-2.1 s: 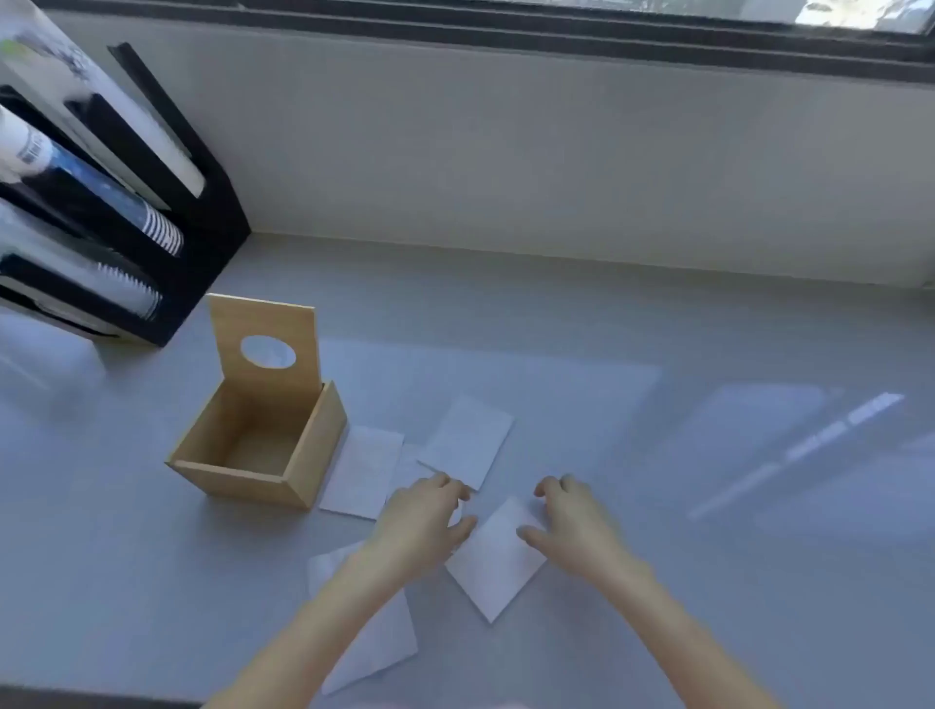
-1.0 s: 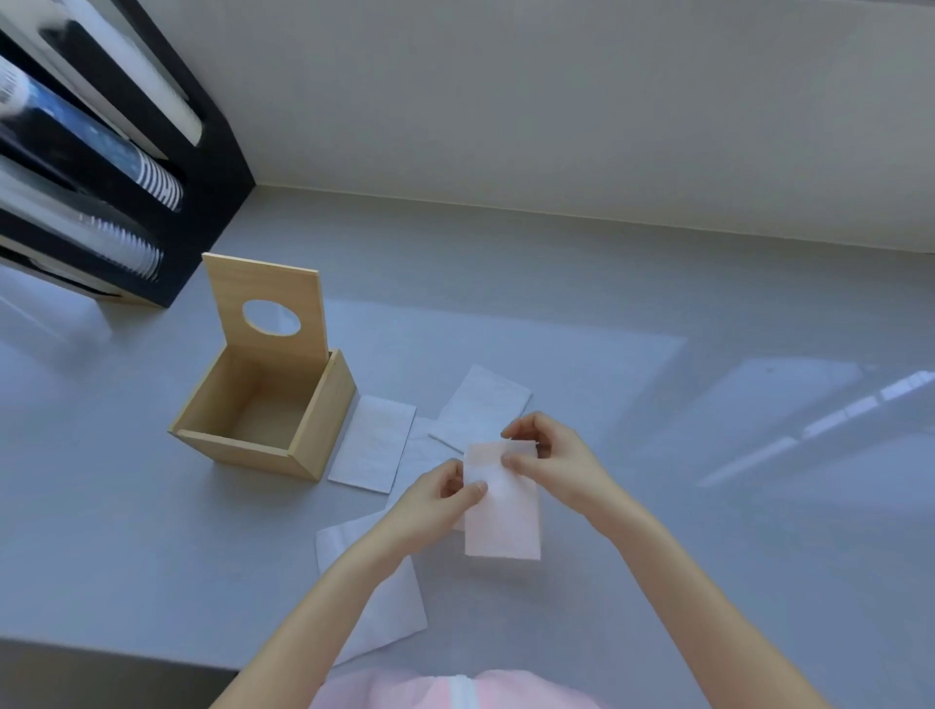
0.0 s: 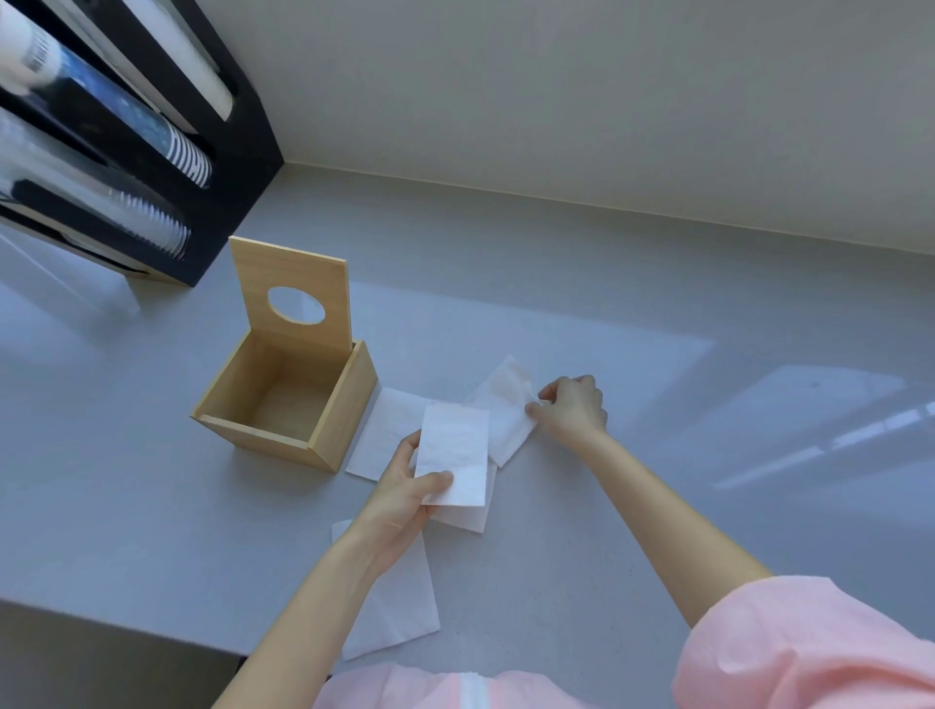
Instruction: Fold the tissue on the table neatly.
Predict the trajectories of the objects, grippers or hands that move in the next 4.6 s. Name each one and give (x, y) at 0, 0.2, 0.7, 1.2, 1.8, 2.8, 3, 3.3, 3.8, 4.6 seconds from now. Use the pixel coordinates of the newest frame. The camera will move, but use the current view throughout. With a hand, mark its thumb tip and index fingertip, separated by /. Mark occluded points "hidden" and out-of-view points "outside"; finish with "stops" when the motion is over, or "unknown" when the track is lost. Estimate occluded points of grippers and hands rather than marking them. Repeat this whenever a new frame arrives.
white folded tissue: (505, 411) (511, 413) (534, 453) (505, 480) (475, 490) (397, 480) (388, 481) (388, 476) hidden hidden
white folded tissue: (466, 515) (466, 515) (466, 515) (466, 515) (466, 515) (474, 475) (488, 443) (454, 483) (405, 488) (389, 494)
left hand: (454, 476)/(447, 429) (451, 472)/(449, 433) (458, 461)/(479, 453) (474, 462)/(513, 462) (453, 482)/(475, 478) (385, 473)/(404, 467) (376, 475)/(394, 470) (378, 468)/(400, 467) (388, 467)/(418, 472) (367, 485)/(391, 474)
right hand: (537, 405)/(543, 396) (550, 400)/(547, 390) (540, 420)/(523, 405) (537, 449)/(529, 440) (512, 434)/(504, 441) (485, 446)/(493, 432) (508, 423)/(512, 414) (470, 430)/(468, 429) (422, 446)/(420, 439) (428, 402)/(432, 394)

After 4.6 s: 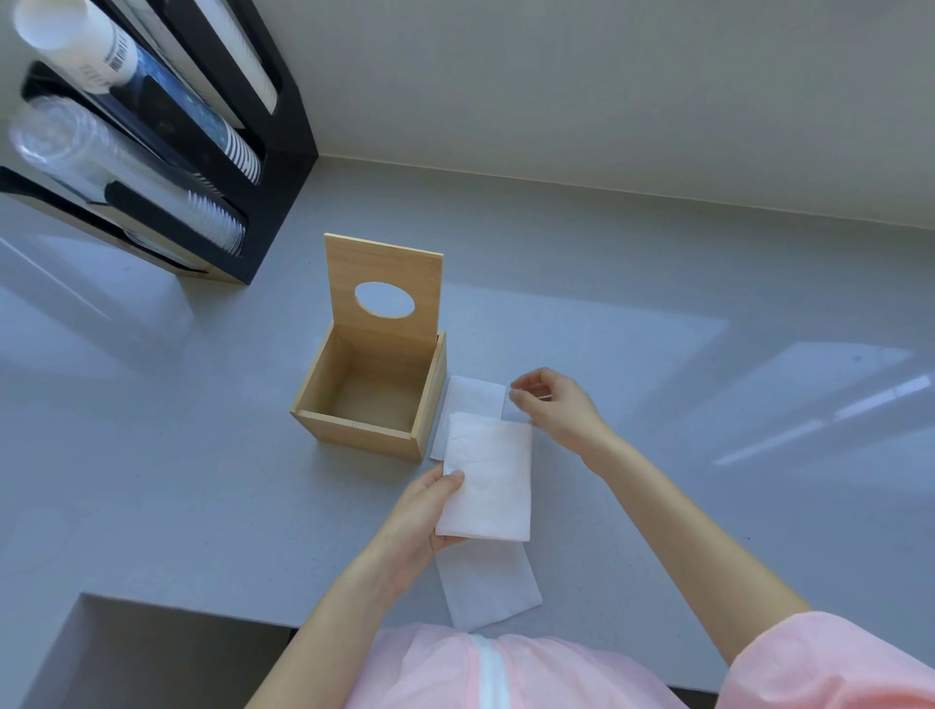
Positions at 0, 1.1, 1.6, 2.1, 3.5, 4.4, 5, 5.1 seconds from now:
white folded tissue: (486, 478) (486, 504) hidden hidden hidden hidden hidden hidden
white folded tissue: (469, 405) (516, 431) (488, 484) (483, 484) (468, 524) hidden hidden hidden
white folded tissue: (488, 577) (488, 577) (488, 577) (488, 577) (576, 489) (485, 532) (489, 525) (491, 519)
left hand: (463, 471)/(485, 459) (469, 470)/(493, 462) (471, 470)/(498, 468) (471, 483)/(490, 469) (450, 524)/(468, 509) (467, 524)/(490, 513) (475, 531)/(491, 512) (478, 526)/(492, 508)
right hand: (510, 389)/(509, 381) (536, 423)/(544, 381) (509, 475)/(518, 432) (505, 469)/(514, 438) (596, 465)/(591, 465) (502, 527)/(511, 502) (510, 537)/(523, 509) (510, 546)/(512, 521)

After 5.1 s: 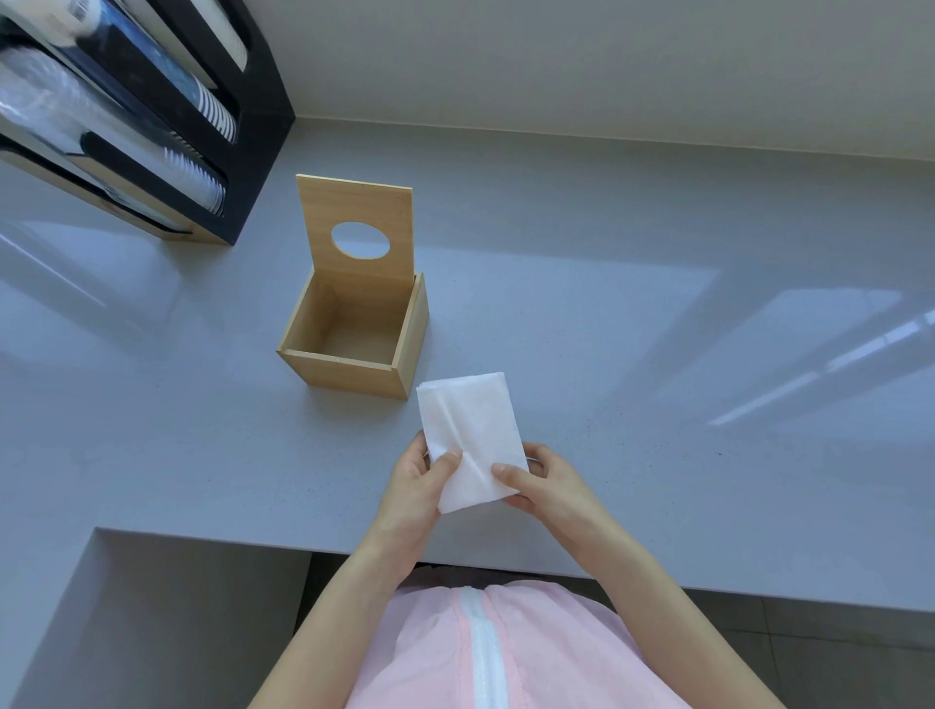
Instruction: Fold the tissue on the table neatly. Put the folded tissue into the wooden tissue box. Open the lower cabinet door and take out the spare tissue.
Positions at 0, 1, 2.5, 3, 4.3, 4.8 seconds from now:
white folded tissue: (472, 441) (385, 344) (357, 333) (355, 341) stops
left hand: (459, 446)/(471, 428) (353, 335)/(354, 331) (312, 313)/(330, 291) (324, 325)/(342, 302) (324, 342)/(343, 319) (311, 452)/(318, 404)
right hand: (490, 463)/(494, 445) (444, 335)/(462, 321) (417, 311)/(405, 316) (407, 332)/(383, 338) (389, 346)/(385, 306) (389, 463)/(389, 403)

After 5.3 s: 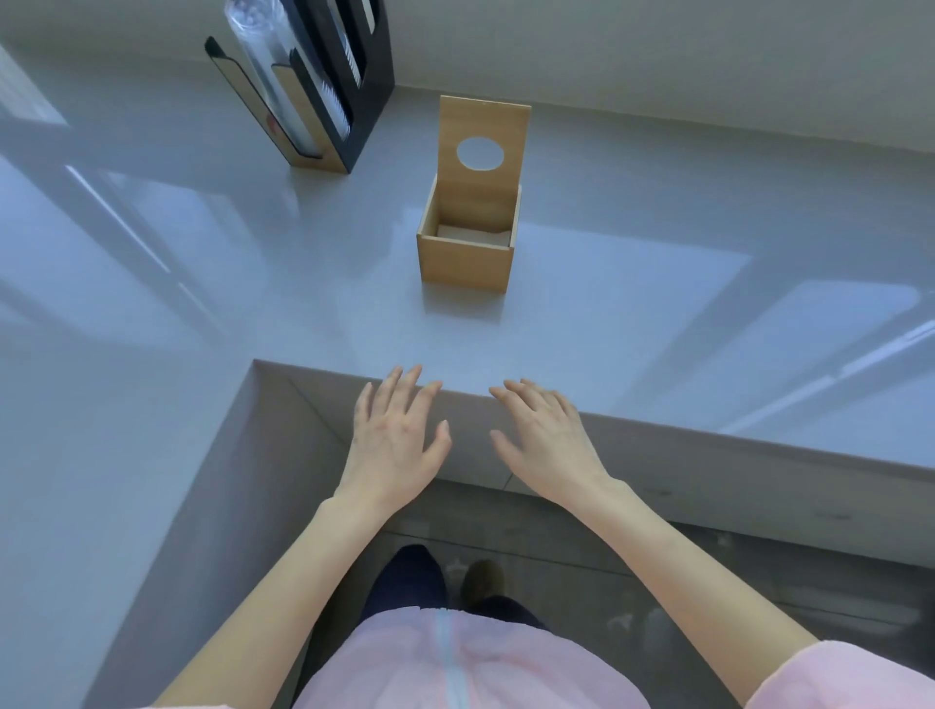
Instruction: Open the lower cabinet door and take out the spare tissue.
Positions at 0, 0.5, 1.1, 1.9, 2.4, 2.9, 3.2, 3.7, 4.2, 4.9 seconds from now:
white cabinet door: (446, 439) (446, 439) (446, 439) (410, 426) (398, 458) (366, 486) (337, 501) (290, 519) (287, 519) (248, 532)
left hand: (441, 417)/(436, 373) (424, 469)/(422, 416) (449, 467)/(455, 419) (471, 462)/(473, 416) (441, 513)/(455, 482) (401, 560)/(406, 546) (351, 589)/(341, 546) (246, 625)/(251, 576) (244, 628)/(236, 579) (350, 564)/(324, 508)
right hand: (494, 424)/(491, 379) (475, 479)/(477, 427) (507, 488)/(512, 442) (526, 470)/(524, 422) (492, 538)/(487, 502) (428, 601)/(422, 573) (356, 669)/(354, 613) outside/(249, 640) outside/(249, 648) (385, 581)/(384, 524)

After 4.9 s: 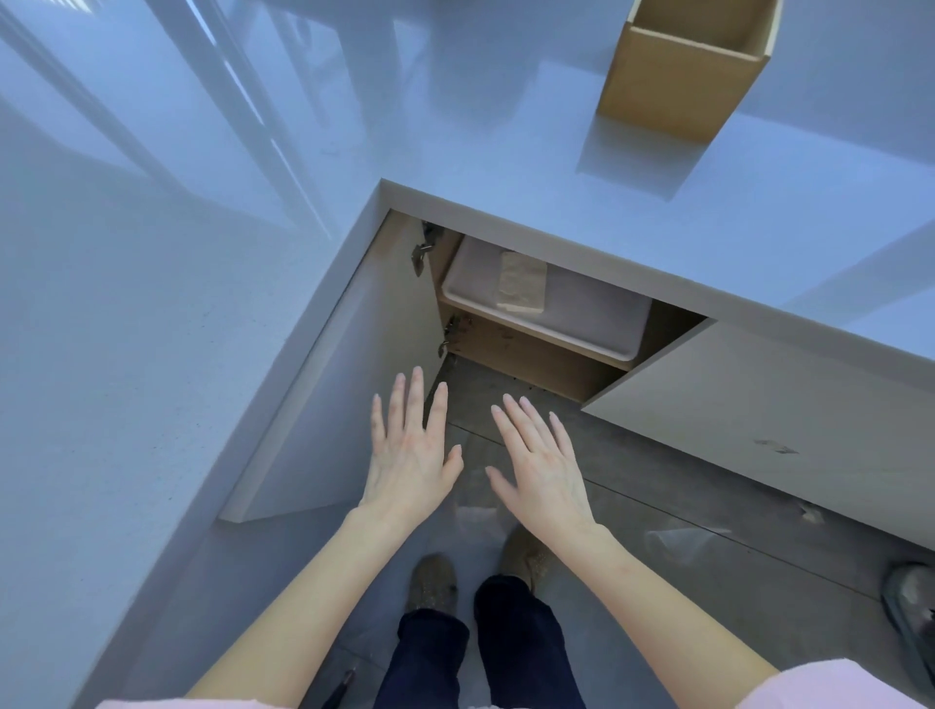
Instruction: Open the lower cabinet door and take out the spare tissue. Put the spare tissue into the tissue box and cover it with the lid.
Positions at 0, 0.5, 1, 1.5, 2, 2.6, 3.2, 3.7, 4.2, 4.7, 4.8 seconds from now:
stack of spare white tissues: (522, 282) (522, 282) (522, 282) (522, 282) (522, 282) (517, 277) (494, 338) (510, 316) (559, 148) outside outside
left hand: (457, 435)/(436, 370) (494, 389)/(474, 333) (481, 342)/(467, 292) (485, 318)/(471, 287) (503, 284)/(486, 288) (513, 296)/(505, 298) (482, 348)/(486, 351) (480, 290)/(483, 292) (512, 112)/(519, 120) outside outside
right hand: (489, 462)/(495, 403) (533, 417)/(538, 362) (518, 362)/(533, 315) (524, 331)/(541, 301) (527, 295)/(542, 298) (523, 298)/(533, 296) (503, 362)/(517, 344) (552, 339)/(539, 298) (631, 174)/(607, 167) (793, 6)/outside outside

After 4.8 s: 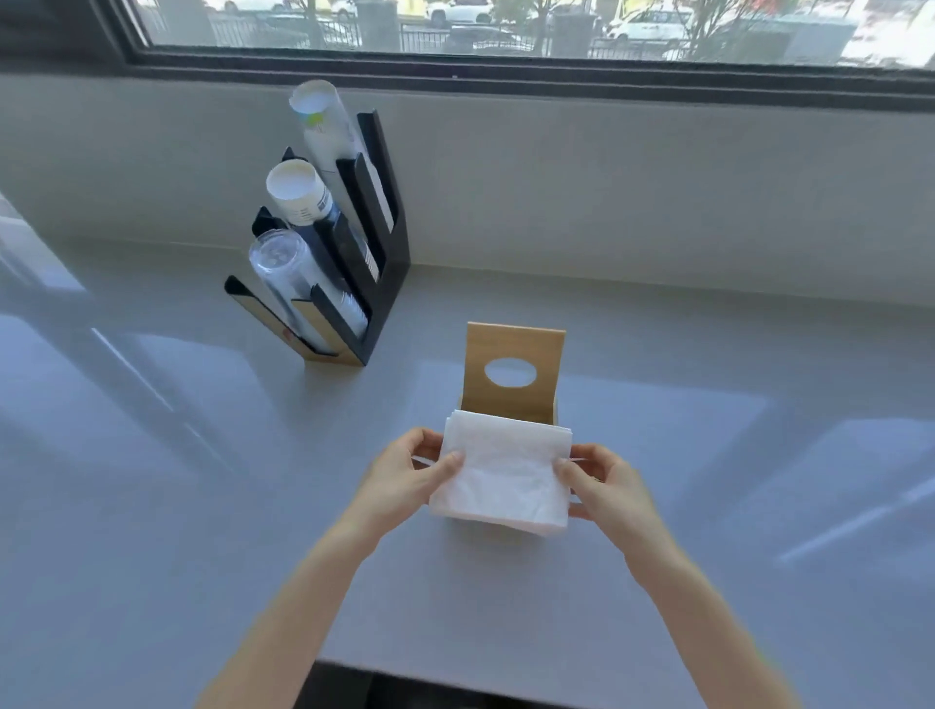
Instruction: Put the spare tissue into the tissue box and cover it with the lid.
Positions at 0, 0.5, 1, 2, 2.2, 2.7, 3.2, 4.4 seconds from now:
stack of spare white tissues: (503, 471) (515, 415) (505, 414) (493, 430) (493, 432) (498, 444) (499, 446) (493, 406)
left hand: (460, 450)/(456, 453) (471, 415)/(460, 416) (477, 420)/(465, 416) (480, 421)/(479, 413) (477, 414)/(484, 403) (472, 443)/(467, 447) (477, 438)/(491, 434) (478, 349)/(480, 335)
right hand: (557, 460)/(551, 454) (554, 417)/(552, 414) (545, 415)/(555, 415) (528, 429)/(547, 441) (529, 416)/(534, 410) (535, 454)/(527, 455) (547, 448)/(530, 453) (543, 355)/(541, 339)

